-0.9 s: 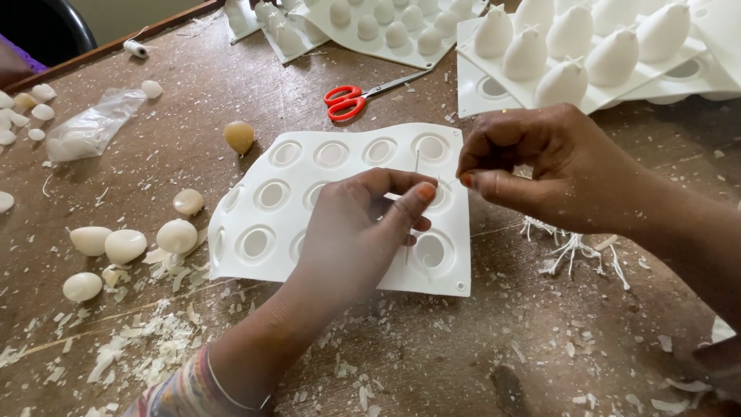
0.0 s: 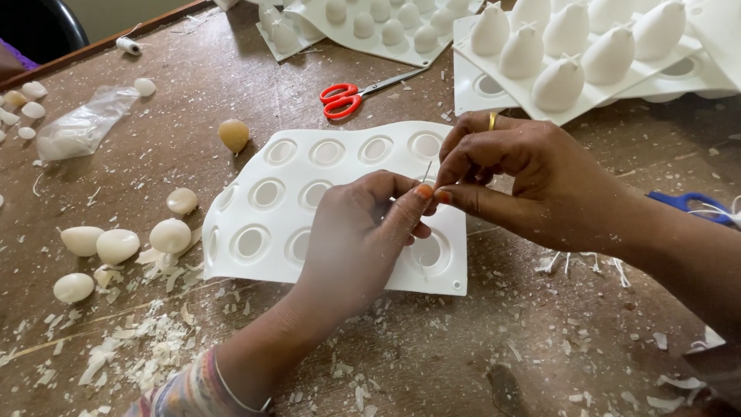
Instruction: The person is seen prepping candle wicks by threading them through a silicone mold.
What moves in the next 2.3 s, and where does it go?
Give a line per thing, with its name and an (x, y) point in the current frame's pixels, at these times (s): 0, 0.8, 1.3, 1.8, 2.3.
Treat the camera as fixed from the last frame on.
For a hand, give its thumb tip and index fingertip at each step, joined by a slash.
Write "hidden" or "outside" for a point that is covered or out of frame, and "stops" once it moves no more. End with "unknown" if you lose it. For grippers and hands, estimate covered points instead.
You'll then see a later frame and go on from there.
long thin metal needle: (416, 208) (432, 216) (434, 217) (437, 220) (441, 222)
short white wick string: (431, 183) (432, 232) (434, 233) stops
left hand: (428, 191)/(429, 199) (426, 216)/(436, 213) (430, 220)/(437, 215) (434, 220)/(439, 217) (436, 222)/(442, 220)
right hand: (446, 205)/(444, 198) (457, 159)/(454, 163) (457, 167)/(452, 169) (454, 170)/(451, 172) (454, 168)/(446, 172)

